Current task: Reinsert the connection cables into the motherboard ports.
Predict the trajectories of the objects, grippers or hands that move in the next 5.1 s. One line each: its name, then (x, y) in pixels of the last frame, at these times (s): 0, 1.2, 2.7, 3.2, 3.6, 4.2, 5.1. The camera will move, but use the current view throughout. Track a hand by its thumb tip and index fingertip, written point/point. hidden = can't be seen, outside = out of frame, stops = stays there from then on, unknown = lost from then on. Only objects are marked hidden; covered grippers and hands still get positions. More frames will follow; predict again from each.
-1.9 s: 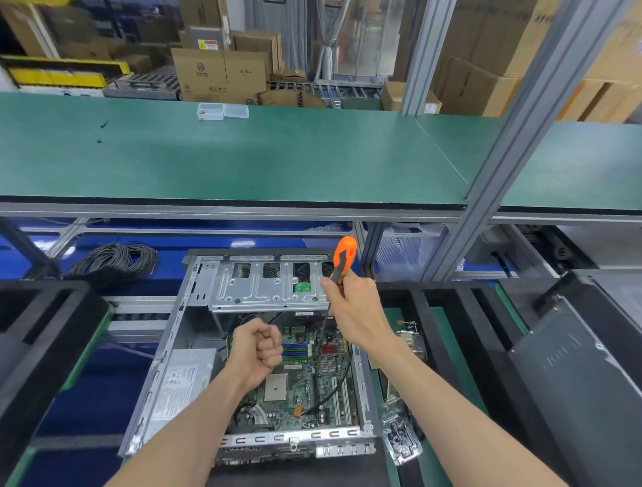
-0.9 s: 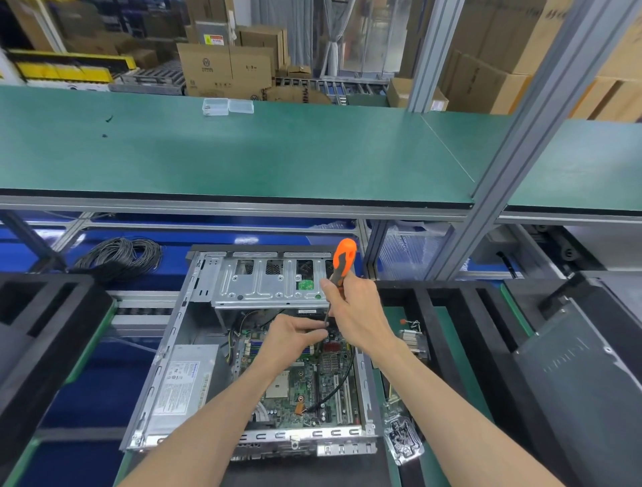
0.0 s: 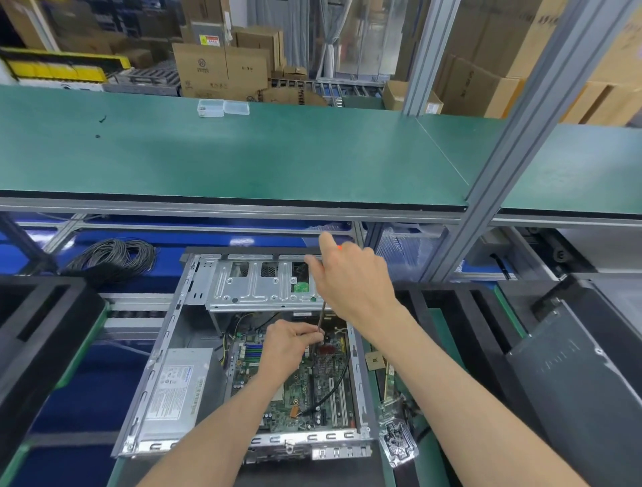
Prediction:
left hand: (320, 335)/(321, 331) (321, 343)/(317, 341) (318, 344)/(310, 344) (310, 354)/(303, 351) (309, 356)/(301, 351) (312, 357)/(306, 345) (313, 358)/(306, 345)
right hand: (309, 253)/(327, 241) (335, 278)/(325, 289) (298, 274)/(311, 269) (307, 261)/(317, 260) (307, 265)/(323, 259) (329, 286)/(313, 280) (321, 281)/(323, 267)

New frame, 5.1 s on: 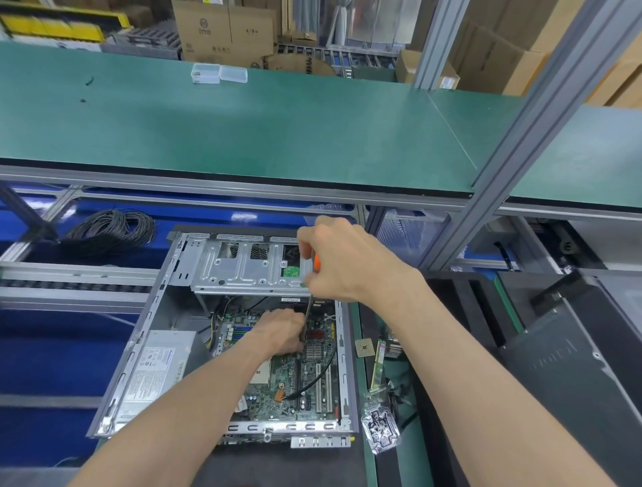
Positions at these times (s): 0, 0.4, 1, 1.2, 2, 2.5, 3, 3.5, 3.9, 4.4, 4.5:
orange and black screwdriver: (314, 281) (311, 278) (319, 283) (317, 284) (313, 282) (317, 283) (340, 264) (343, 265) (342, 271) (337, 277) (338, 278)
left hand: (301, 343)/(295, 330) (301, 344)/(296, 332) (297, 346)/(296, 335) (298, 346)/(295, 337) (301, 346)/(293, 336) (299, 348)/(294, 336) (292, 325)/(281, 328) (318, 324)/(320, 328) (332, 329)/(333, 323) stops
right hand: (306, 271)/(309, 255) (301, 271)/(302, 259) (306, 247)/(322, 250) (322, 278)/(307, 277) (298, 264)/(312, 251) (301, 300)/(306, 313) (320, 284)/(320, 301) (327, 287)/(330, 303) (331, 294)/(335, 311) (325, 299)/(330, 314) (325, 299)/(330, 314)

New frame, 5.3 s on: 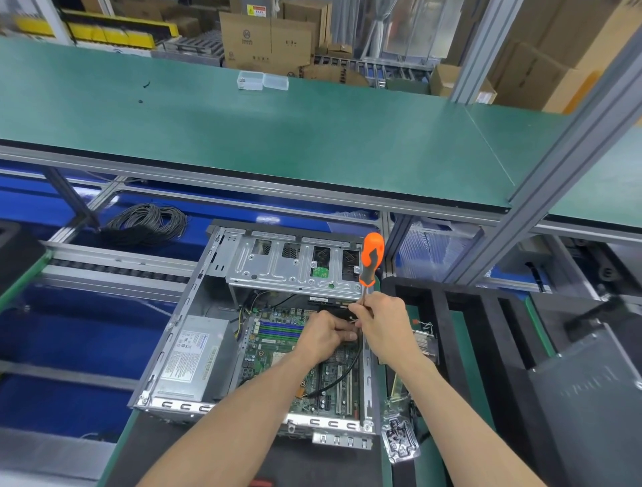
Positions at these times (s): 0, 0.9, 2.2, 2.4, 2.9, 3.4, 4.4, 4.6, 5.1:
left hand: (356, 335)/(357, 329) (353, 335)/(357, 330) (353, 332)/(355, 328) (348, 332)/(355, 330) (343, 333)/(355, 327) (348, 331)/(353, 325) (345, 347)/(340, 344) stops
right hand: (353, 300)/(358, 315) (351, 302)/(356, 319) (349, 304)/(357, 321) (348, 307)/(359, 322) (353, 247)/(375, 237) (350, 253)/(377, 254) (357, 268)/(350, 268) (349, 276)/(348, 269) (342, 270)/(358, 257)

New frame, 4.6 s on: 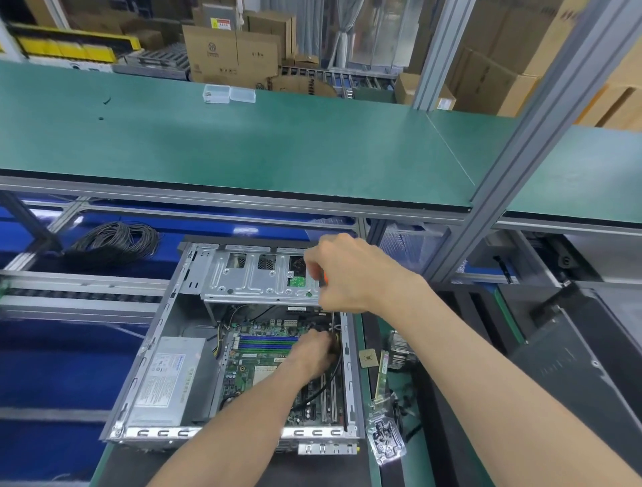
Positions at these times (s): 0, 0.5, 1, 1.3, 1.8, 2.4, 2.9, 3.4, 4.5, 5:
right hand: (322, 284)/(321, 276) (315, 278)/(330, 264) (325, 260)/(340, 259) (324, 283)/(329, 270) (316, 271)/(334, 261) (323, 264)/(331, 262) (337, 280)/(330, 277) (336, 286)/(322, 275) (324, 261)/(341, 255) (334, 266)/(337, 264)

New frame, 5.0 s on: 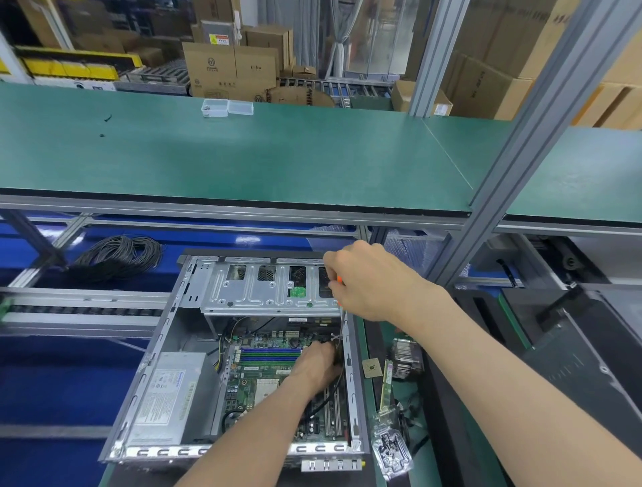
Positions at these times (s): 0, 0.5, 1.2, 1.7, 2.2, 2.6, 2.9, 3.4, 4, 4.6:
orange and black screwdriver: (341, 297) (339, 292) (343, 295) (347, 285) (328, 284) (302, 268) (331, 234) (487, 256) (482, 327) (480, 334)
left hand: (329, 366)/(327, 367) (326, 365)/(325, 369) (327, 360)/(326, 364) (314, 353)/(315, 356) (324, 350)/(317, 365) (309, 353)/(315, 366) (296, 331)/(292, 344) (416, 369)/(409, 396) (406, 412)/(408, 438) (408, 414)/(414, 434)
right hand: (332, 276)/(335, 274) (335, 283)/(331, 267) (325, 283)/(347, 287) (330, 267)/(353, 277) (309, 275)/(329, 280) (306, 320)/(310, 339) (317, 294)/(321, 314) (440, 321)/(440, 349) (460, 383)/(454, 404) (457, 389)/(459, 413)

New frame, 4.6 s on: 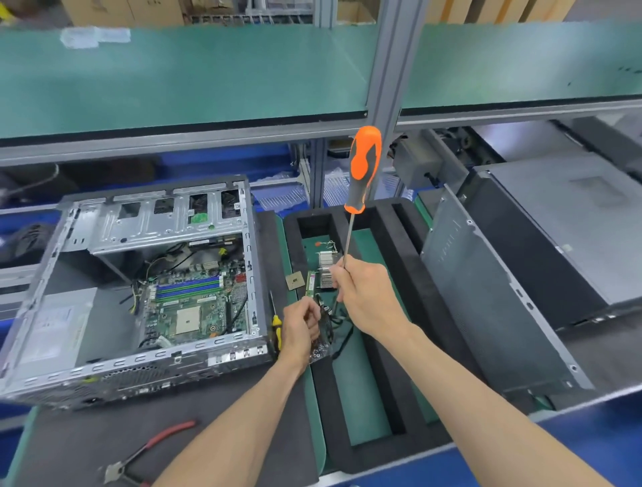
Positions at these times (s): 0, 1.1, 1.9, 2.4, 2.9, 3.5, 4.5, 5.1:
orange and black screwdriver: (354, 208) (159, 142) (60, 195) (30, 248) (32, 282) (26, 288) (30, 303) (36, 295)
left hand: (313, 303)/(319, 318) (196, 266)/(206, 265) (130, 277)/(136, 280) (104, 311)/(107, 305) (99, 325)/(84, 327) (95, 328)/(81, 314) (101, 330)/(98, 323) (105, 326)/(96, 322)
right hand: (339, 262)/(343, 284) (162, 200)/(171, 217) outside outside outside outside outside outside

